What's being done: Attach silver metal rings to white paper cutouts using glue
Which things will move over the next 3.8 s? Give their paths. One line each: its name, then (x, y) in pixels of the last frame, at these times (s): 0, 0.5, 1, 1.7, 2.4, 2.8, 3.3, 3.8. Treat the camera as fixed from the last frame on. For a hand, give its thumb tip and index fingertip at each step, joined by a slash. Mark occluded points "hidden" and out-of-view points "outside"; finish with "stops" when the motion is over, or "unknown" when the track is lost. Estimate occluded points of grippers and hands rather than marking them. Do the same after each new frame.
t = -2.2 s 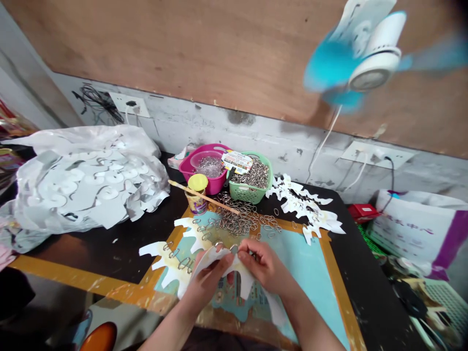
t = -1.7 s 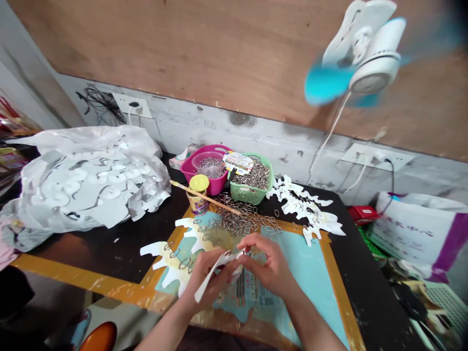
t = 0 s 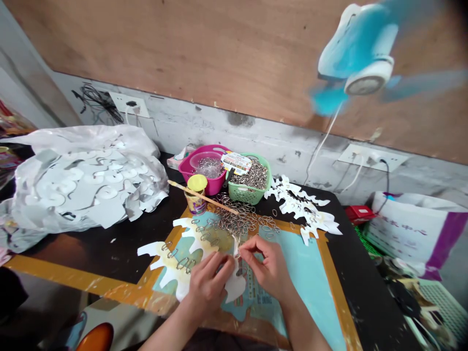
white paper cutout with metal rings: (235, 271) (232, 261) (234, 252) (233, 249) (236, 260) (245, 281) (257, 294) (259, 295)
left hand: (220, 270)/(235, 266) (234, 262)/(228, 277) (234, 252)/(227, 250) (239, 257)/(228, 265) (245, 268)/(236, 266) (257, 306)/(263, 297) (258, 281)/(262, 282) (258, 283)/(261, 290)
right hand: (241, 251)/(240, 258) (261, 232)/(262, 253) (246, 252)/(244, 241) (248, 248)/(248, 248) (248, 261)/(244, 262) (263, 276)/(258, 281) (268, 288)/(261, 289) (268, 287)/(262, 292)

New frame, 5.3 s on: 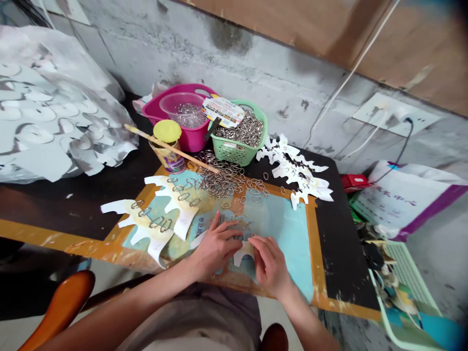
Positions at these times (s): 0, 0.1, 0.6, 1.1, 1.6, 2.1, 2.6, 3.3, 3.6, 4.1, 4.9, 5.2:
left hand: (240, 245)/(242, 250) (239, 246)/(242, 251) (240, 245)/(241, 249) (238, 247)/(243, 249) (240, 240)/(240, 244) (237, 255)/(245, 249) (240, 244)/(239, 249) (237, 246)/(239, 251) (231, 247)/(235, 251) (237, 249)/(240, 248) (230, 263)/(238, 253) (233, 262)/(239, 250)
right hand: (258, 252)/(247, 241) (256, 250)/(248, 240) (250, 244)/(249, 251) (251, 252)/(244, 242) (252, 255)/(247, 239) (251, 262)/(238, 251) (251, 261)/(239, 250) (250, 262)/(238, 249) (249, 261)/(239, 250) (248, 256)/(242, 251) (253, 253)/(246, 251) (273, 224)/(271, 217)

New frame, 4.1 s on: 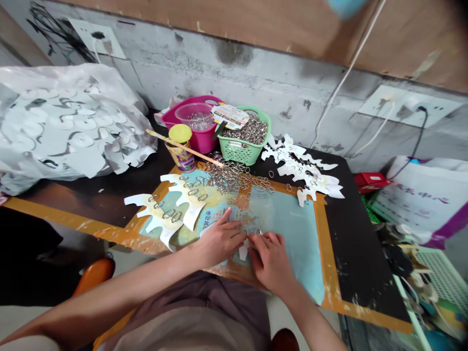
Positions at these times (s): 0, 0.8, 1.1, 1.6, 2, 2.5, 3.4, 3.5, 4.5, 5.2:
white paper cutout with metal rings: (244, 250) (247, 245) (250, 241) (244, 244) (243, 265) (244, 238) (240, 256) (240, 254) (228, 229) (228, 227)
left hand: (241, 240)/(244, 240) (234, 254)/(242, 245) (237, 253)/(243, 242) (239, 239)/(242, 228) (242, 257)/(241, 257) (238, 238)/(231, 255) unknown
right hand: (252, 249)/(246, 243) (256, 244)/(249, 242) (276, 214)/(274, 209) (248, 239)/(251, 241) (245, 258)/(251, 264) (251, 239)/(254, 251) (251, 237)/(246, 253) (253, 235)/(245, 247) (240, 231)/(237, 237) (240, 226)/(241, 224)

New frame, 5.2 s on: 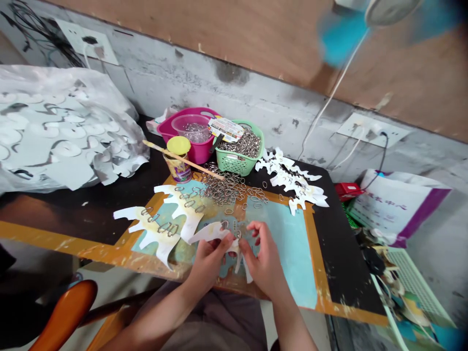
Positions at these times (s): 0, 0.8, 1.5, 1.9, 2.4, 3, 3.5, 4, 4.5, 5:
white paper cutout with metal rings: (231, 240) (236, 243) (239, 248) (235, 248) (238, 248) (241, 252) (237, 255) (235, 249) (239, 250) (238, 252)
left hand: (232, 235)/(231, 239) (240, 243)/(230, 250) (237, 245)/(232, 261) (235, 237)/(230, 252) (233, 241)/(228, 249) (228, 251)/(232, 239) (237, 251)/(234, 250) (233, 248)/(236, 249) (245, 254)/(240, 253) (248, 260)/(240, 247)
right hand: (243, 239)/(244, 236) (252, 239)/(250, 254) (247, 240)/(250, 258) (245, 248)/(248, 260) (248, 248)/(250, 259) (246, 231)/(256, 252) (242, 249)/(251, 263) (244, 245)/(249, 259) (253, 248)/(256, 241) (255, 253)/(249, 250)

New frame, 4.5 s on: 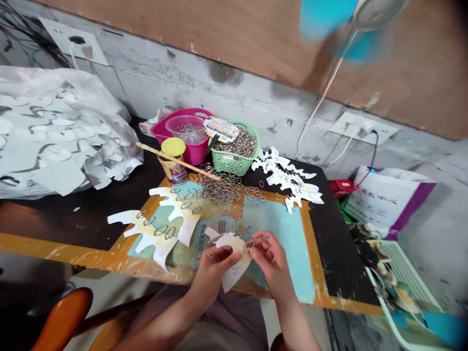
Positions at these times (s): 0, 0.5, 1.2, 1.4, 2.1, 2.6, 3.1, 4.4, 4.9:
white paper cutout with metal rings: (237, 250) (236, 251) (254, 273) (255, 276) (261, 276) (262, 278) stops
left hand: (243, 253)/(239, 253) (246, 259)/(238, 246) (254, 280)/(265, 268) (255, 264)/(269, 253) (258, 266)/(259, 274) (260, 268)/(264, 271) (258, 269)/(263, 273) (262, 267)/(271, 264) (259, 272)/(266, 269)
right hand: (251, 246)/(254, 240) (253, 252)/(248, 249) (263, 264)/(259, 268) (264, 266)/(257, 268) (272, 270)/(260, 269) (276, 272)/(266, 270) (278, 282)/(267, 263) (272, 287)/(260, 273) (273, 281)/(267, 263)

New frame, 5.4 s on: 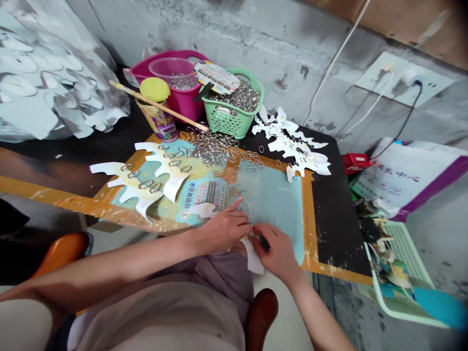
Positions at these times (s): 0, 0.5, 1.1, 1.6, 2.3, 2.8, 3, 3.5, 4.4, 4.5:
white paper cutout with metal rings: (246, 242) (248, 246) (243, 239) (241, 248) (227, 255) (226, 233) (229, 224) (217, 238) stops
left hand: (246, 229)/(246, 236) (243, 240)/(243, 240) (238, 238)/(242, 239) (246, 243)/(236, 251) (231, 247)/(221, 258) (219, 221)/(224, 211) (219, 266)/(217, 268) (232, 237)/(222, 244) (221, 235)/(220, 241) (224, 238)/(222, 242)
right hand: (254, 237)/(250, 235) (254, 241)/(249, 238) (252, 232)/(252, 239) (250, 240)/(256, 257) (231, 256)/(231, 259) (241, 229)/(242, 242) (242, 228)/(240, 241) (238, 245)/(234, 253) (236, 255)/(231, 245) (244, 251)/(237, 232)

